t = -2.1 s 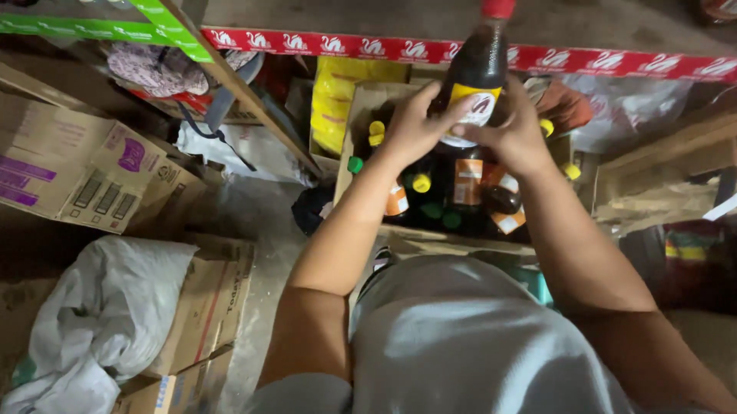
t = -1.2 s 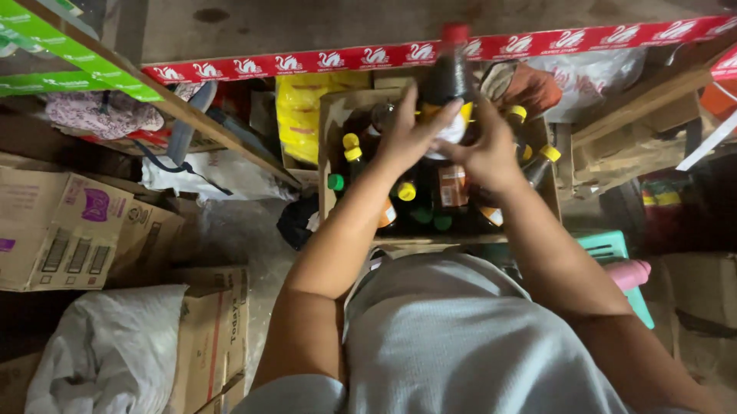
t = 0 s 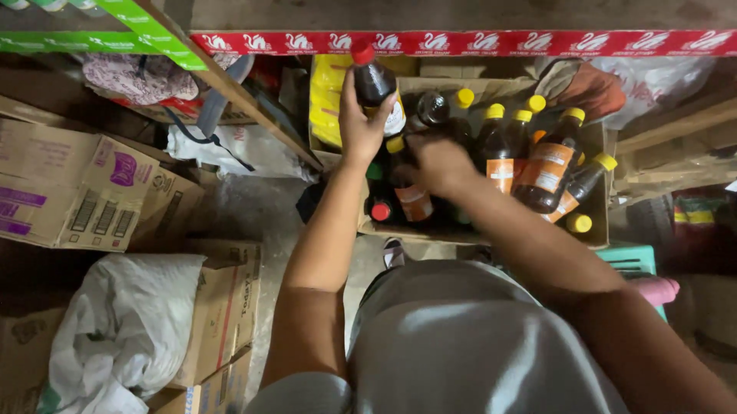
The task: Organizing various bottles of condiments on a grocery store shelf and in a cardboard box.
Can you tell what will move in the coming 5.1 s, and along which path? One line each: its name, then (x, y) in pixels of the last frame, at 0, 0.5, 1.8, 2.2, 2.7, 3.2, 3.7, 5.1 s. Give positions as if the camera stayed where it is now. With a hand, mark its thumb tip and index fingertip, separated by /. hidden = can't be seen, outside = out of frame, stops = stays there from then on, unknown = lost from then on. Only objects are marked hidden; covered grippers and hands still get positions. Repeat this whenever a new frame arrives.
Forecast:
red-capped soy sauce bottle with yellow and white label: (378, 92) (382, 101) (409, 145) stops
yellow-capped bottle with orange label: (409, 187) (408, 193) (424, 121) (390, 116) (289, 53) outside outside outside
yellow-capped bottle with orange label: (496, 159) (496, 159) (494, 176) (464, 152) (365, 45) outside outside outside
left hand: (395, 100)/(353, 71) (397, 106)/(364, 71) (436, 167)/(418, 134) (407, 153)/(393, 124) (325, 87)/(291, 57) (274, 26)/outside (277, 22)/outside (406, 112)/(397, 80)
right hand: (398, 176)/(405, 146) (394, 178)/(405, 151) (470, 106)/(486, 93) (457, 174)/(475, 121) (344, 77)/(378, 10) (275, 11)/outside (291, 20)/outside (444, 114)/(452, 83)

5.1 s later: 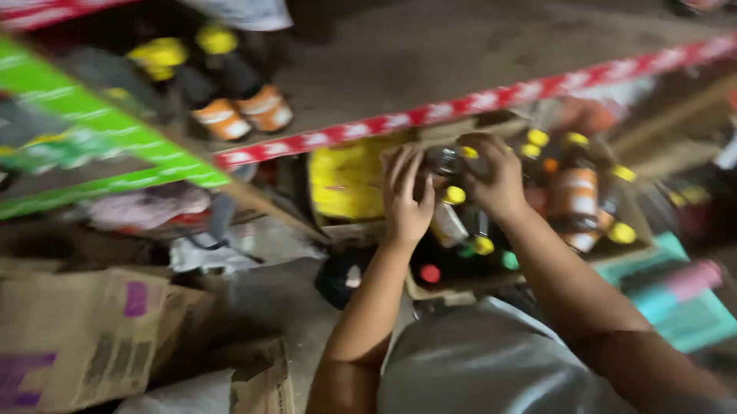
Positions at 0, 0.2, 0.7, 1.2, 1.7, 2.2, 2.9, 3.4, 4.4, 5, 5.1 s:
yellow-capped bottle with orange label: (532, 178) (532, 178) (533, 180) (528, 187) (461, 169) (241, 174) (198, 115) (208, 94) (221, 86) (228, 89) (217, 93)
yellow-capped bottle with orange label: (576, 192) (576, 192) (588, 179) (575, 184) (524, 168) (300, 155) (261, 111) (258, 82) (266, 77) (271, 83) (260, 84)
left hand: (428, 176)/(414, 152) (500, 187)/(499, 164) (508, 196)/(501, 184) (523, 207)/(497, 171) (478, 190)/(438, 148) (286, 183)/(228, 165) (246, 131)/(190, 107) (250, 117)/(195, 90) (275, 114)/(230, 80) (267, 123)/(222, 107) (264, 125)/(219, 110)
right hand: (464, 168)/(465, 141) (552, 169)/(562, 151) (545, 206)/(604, 177) (556, 209)/(588, 173) (514, 204)/(512, 160) (319, 193)/(315, 131) (274, 150)/(288, 86) (276, 125)/(291, 68) (297, 52)/(292, 35) (309, 123)/(314, 88) (310, 125)/(315, 99)

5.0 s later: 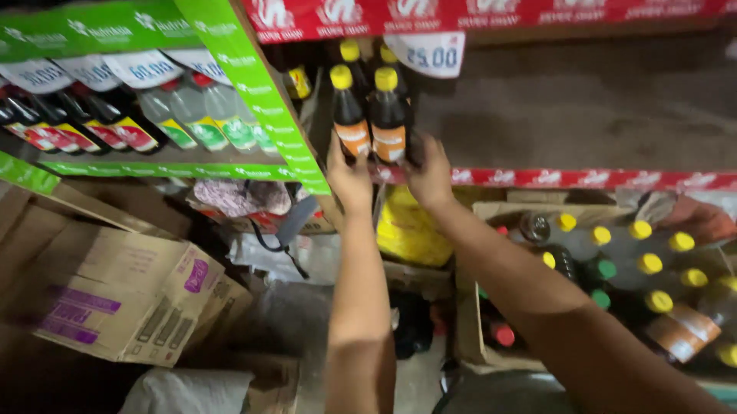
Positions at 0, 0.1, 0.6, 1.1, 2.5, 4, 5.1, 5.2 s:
yellow-capped bottle with orange label: (689, 328) (689, 328) (689, 328) (689, 328) (673, 306) (687, 268) (669, 294) (655, 289)
yellow-capped bottle with orange label: hidden hidden hidden hidden hidden hidden (589, 265) (580, 251)
left hand: (365, 149)/(334, 127) (363, 151)/(331, 129) (356, 163)/(337, 141) (364, 165)/(338, 140) (614, 319)/(621, 297) (527, 310)/(563, 302) (601, 236)/(568, 214) (602, 270)/(554, 234)
right hand: (402, 159)/(417, 131) (402, 160)/(414, 140) (386, 178)/(381, 151) (396, 180)/(391, 152) (652, 285)/(677, 273) (664, 277)/(649, 258) (700, 281)/(619, 261) (688, 275)/(613, 253)

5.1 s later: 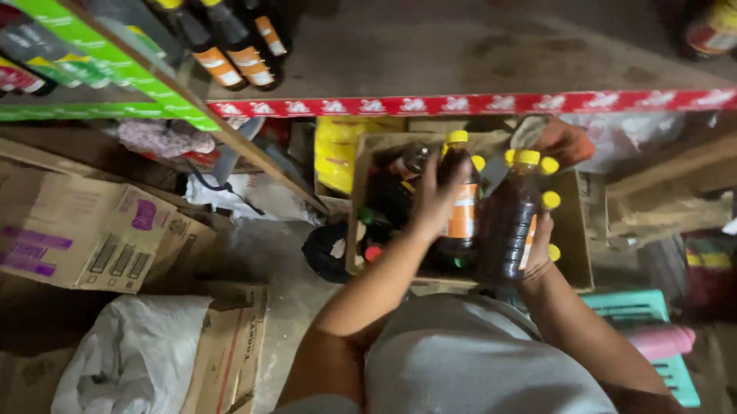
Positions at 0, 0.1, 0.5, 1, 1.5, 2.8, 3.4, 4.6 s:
yellow-capped bottle with orange label: (510, 219) (502, 215) (419, 195) (315, 73) (304, 31) hidden hidden hidden
yellow-capped bottle with orange label: (458, 195) (447, 182) (368, 171) (273, 154) (272, 132) (288, 23) (279, 36) (279, 36)
yellow-capped bottle with orange label: (412, 162) (412, 162) (412, 162) (412, 162) (412, 162) (412, 162) (412, 162) (392, 145)
left hand: (465, 166)/(451, 147) (464, 199)/(436, 167) (387, 184)/(377, 171) (317, 169)/(289, 145) (322, 149)/(297, 123) (334, 96)/(300, 62) (370, 176)/(365, 158) (410, 167)/(391, 131)
right hand: (551, 207)/(496, 192) (546, 202)/(493, 185) (439, 183)/(412, 184) (317, 99)/(329, 53) (302, 44)/outside (315, 56)/(325, 16) (418, 160)/(421, 147) (437, 197)/(435, 182)

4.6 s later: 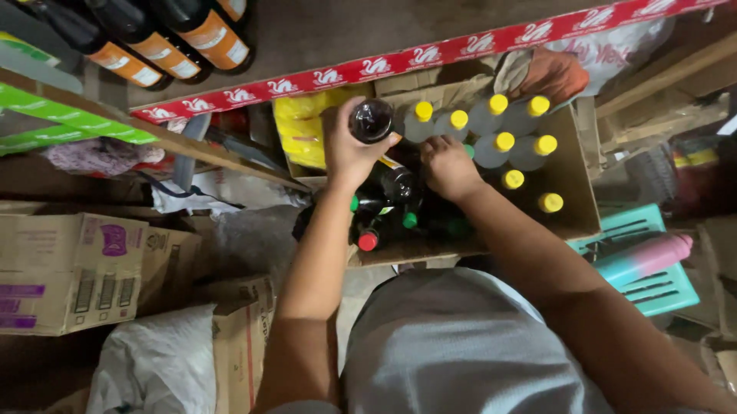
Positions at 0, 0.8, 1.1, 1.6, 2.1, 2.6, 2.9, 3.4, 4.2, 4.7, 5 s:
yellow-capped bottle with orange label: (370, 122) (380, 125) (398, 117) (361, 152) (313, 165) (292, 170) (299, 177) (308, 152) (329, 19) (306, 11) outside
yellow-capped bottle with orange label: (435, 178) (459, 137) (468, 143) (432, 161) (370, 173) (329, 44) outside outside outside outside outside
left hand: (394, 142)/(364, 104) (338, 146)/(364, 138) (354, 145)/(386, 139) (371, 190)/(379, 160) (329, 193)/(348, 181) (311, 208)/(328, 180) (319, 208)/(329, 183) (332, 195)/(334, 165) outside outside (275, 27)/outside
right hand: (430, 168)/(424, 151) (500, 93)/(506, 60) (511, 92)/(511, 61) (442, 108)/(427, 111) (369, 159)/(360, 175) (318, 92)/(341, 34) (285, 37)/outside (292, 91)/(317, 84) (315, 63)/outside (294, 47)/outside (291, 21)/outside

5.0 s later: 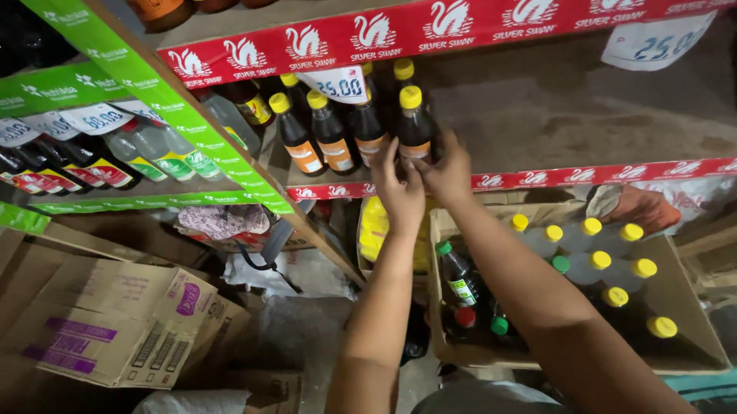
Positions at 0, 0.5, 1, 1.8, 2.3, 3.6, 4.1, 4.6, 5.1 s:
red-capped soy sauce bottle with yellow and white label: hidden hidden hidden hidden hidden (636, 258) (699, 276) (696, 264) (673, 264)
yellow-capped bottle with orange label: (415, 131) (412, 140) (410, 156) (410, 156) (410, 156) (410, 156) (410, 156) (410, 156) hidden
green-capped fish sauce bottle with green label: (457, 278) (457, 278) (457, 278) (454, 267) (470, 297) (486, 270) (595, 242) (596, 249) (601, 250)
left hand: (408, 161)/(394, 137) (429, 171)/(393, 149) (423, 169)/(388, 146) (485, 331)/(483, 306) (473, 308)/(467, 279) (490, 262)/(479, 240) (583, 197)/(565, 184) (606, 212)/(581, 189) (580, 317)/(578, 281)
right hand: (411, 156)/(432, 132) (431, 158)/(433, 111) (445, 172)/(458, 132) (442, 275)/(446, 241) (476, 297)/(452, 277) (673, 267)/(636, 257) (733, 288)/(680, 263) outside/(672, 260) (705, 267)/(654, 259)

